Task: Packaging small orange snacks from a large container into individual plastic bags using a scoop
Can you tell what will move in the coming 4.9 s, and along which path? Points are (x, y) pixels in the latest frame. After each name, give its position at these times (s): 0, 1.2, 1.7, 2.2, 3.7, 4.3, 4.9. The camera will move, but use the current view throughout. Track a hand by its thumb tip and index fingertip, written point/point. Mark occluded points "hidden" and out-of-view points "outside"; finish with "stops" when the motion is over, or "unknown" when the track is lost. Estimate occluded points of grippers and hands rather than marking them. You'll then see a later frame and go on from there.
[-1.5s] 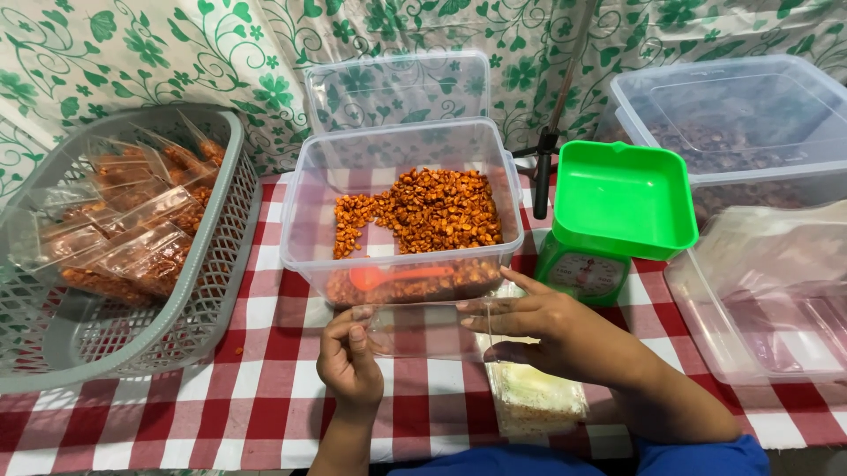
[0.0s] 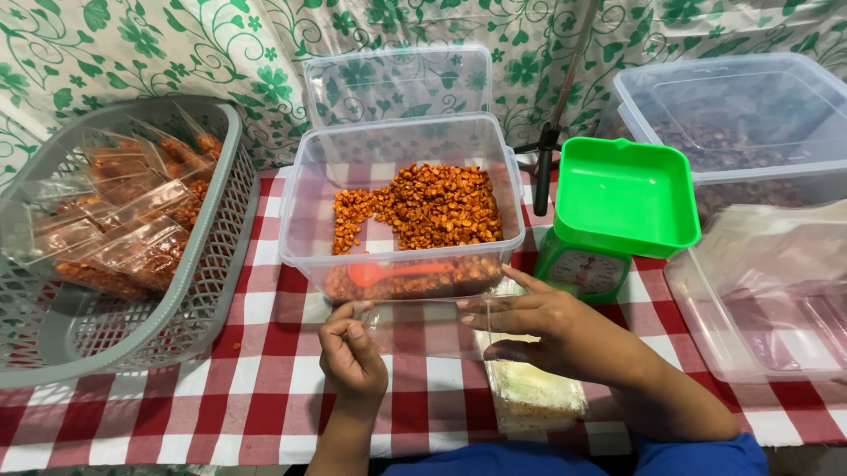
left hand: (352, 330)/(357, 328) (376, 344)/(370, 328) (375, 348)/(371, 340) (359, 340)/(366, 340) (360, 333)/(367, 316) (361, 333)/(369, 315) (358, 330)/(340, 309)

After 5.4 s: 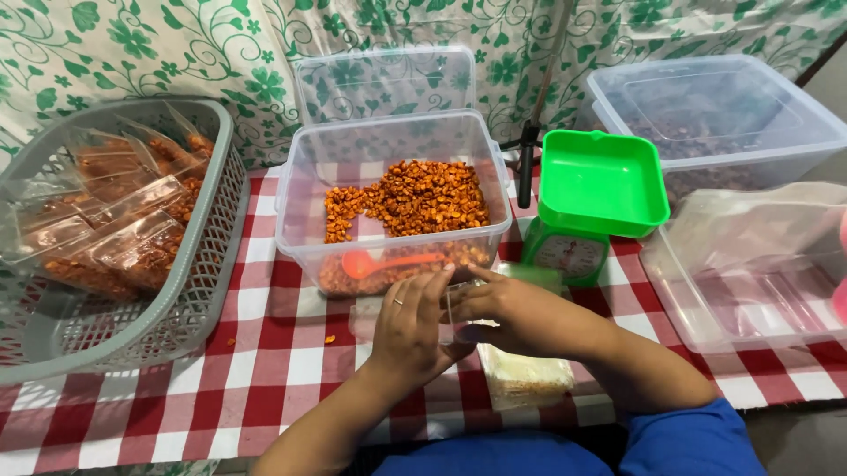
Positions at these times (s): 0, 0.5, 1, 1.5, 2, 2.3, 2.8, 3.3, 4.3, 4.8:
clear plastic zip bag: (421, 317) (439, 313) (439, 314) (440, 314) (437, 310) (431, 309) (399, 295) (366, 245) (329, 243) (193, 268)
left hand: (485, 342)/(450, 270) (485, 340)/(450, 272) (484, 339)/(453, 269) (477, 338)/(450, 268) (469, 344)/(445, 263) (460, 347)/(436, 264) (434, 340)/(410, 246) (413, 303)/(380, 185) (346, 284)/(332, 169) (251, 310)/(144, 188)
right hand: (458, 338)/(445, 329) (452, 335)/(443, 334) (453, 334)/(444, 333) (454, 331)/(446, 329) (491, 307)/(505, 298) (516, 291)/(516, 289) (502, 253)/(514, 254) (464, 217)/(467, 200) (447, 221)/(455, 215) (441, 222)/(433, 220)

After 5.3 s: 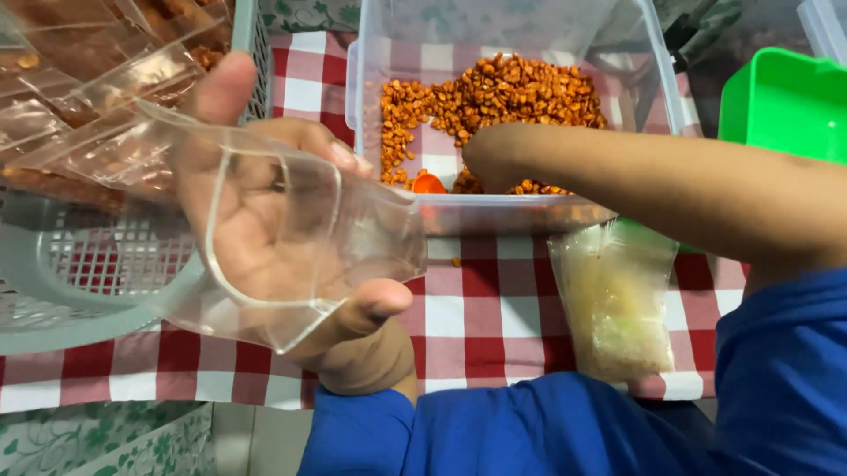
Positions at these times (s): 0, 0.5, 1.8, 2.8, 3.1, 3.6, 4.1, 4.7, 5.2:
clear plastic zip bag: (291, 238) (305, 226) (342, 215) (559, 79) (529, 36) (560, 74) (480, 153) (436, 120) (411, 136)
orange plastic scoop: (431, 186) (467, 169) (472, 133) outside outside hidden hidden hidden (744, 157)
left hand: (382, 284)/(267, 74) (412, 291)/(233, 85) (429, 271)/(284, 79) (619, 85)/outside (610, 41)/outside (638, 92)/outside (539, 74)/outside (503, 107)/(420, 4) (472, 125)/(389, 39)
right hand: (481, 192)/(479, 184) (466, 155)/(465, 146) (416, 126)/(430, 130) outside outside outside (562, 140)/(578, 104) outside (435, 139)/(441, 137)

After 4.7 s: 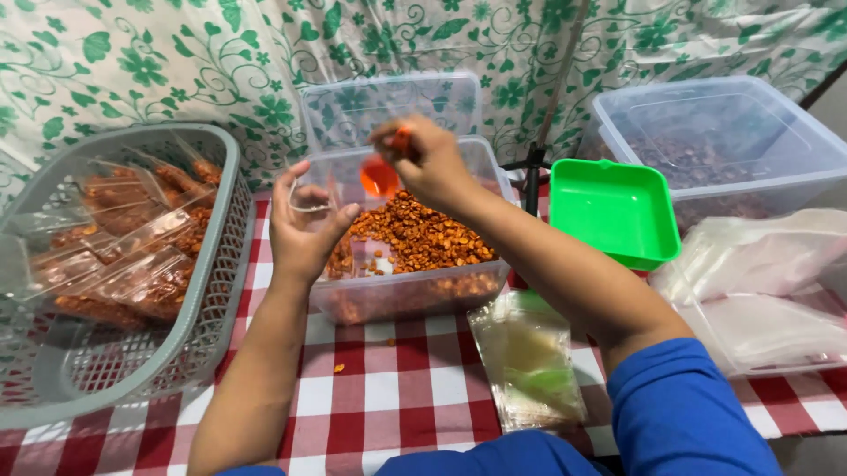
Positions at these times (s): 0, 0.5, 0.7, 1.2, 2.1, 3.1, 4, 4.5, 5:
clear plastic zip bag: (324, 225) (318, 237) (319, 233) (320, 232) (321, 237) (350, 215) (322, 206) (306, 236) (303, 231)
orange plastic scoop: (385, 167) (400, 214) (404, 229) (413, 259) (391, 245) (439, 105) (330, 192) (337, 224) (341, 244)
left hand: (362, 212)/(308, 165) (354, 225)/(300, 184) (354, 224)/(298, 182) (355, 225)/(300, 184) (356, 225)/(298, 185) (392, 209)/(349, 164) (312, 175)/(324, 185) (338, 216)/(282, 182) (333, 216)/(278, 179)
right hand: (378, 151)/(372, 142) (362, 241)/(369, 240) (363, 259)/(369, 255) (358, 246)/(371, 252) (368, 193)/(378, 204) (457, 22)/(453, 37) (318, 255)/(304, 250) (338, 215)/(343, 215) (338, 260)/(340, 255)

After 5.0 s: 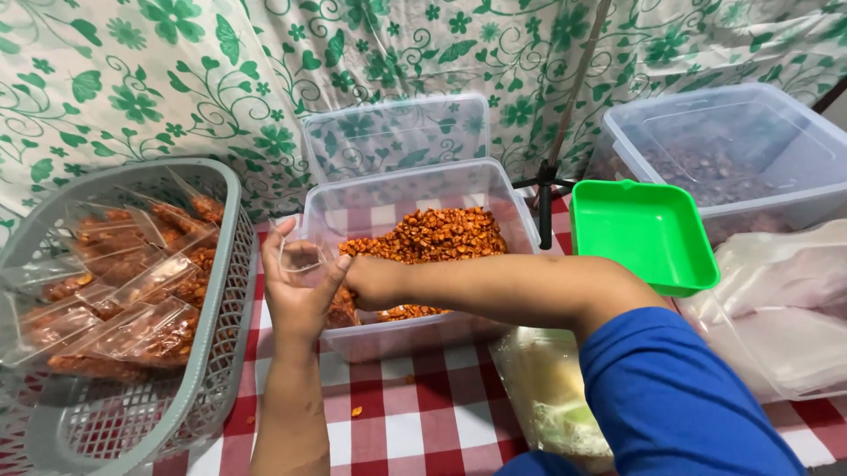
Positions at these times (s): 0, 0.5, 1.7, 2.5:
clear plastic zip bag: (318, 278) (318, 283) (322, 282) (349, 272)
orange plastic scoop: (357, 287) (358, 296) (418, 284) (453, 165)
left hand: (349, 259)/(288, 222) (346, 259)/(286, 226) (349, 256)/(290, 226) (388, 257)/(342, 214)
right hand: (350, 296)/(352, 290) (347, 290)/(347, 291) (400, 271)/(399, 261) (463, 103)/(468, 99)

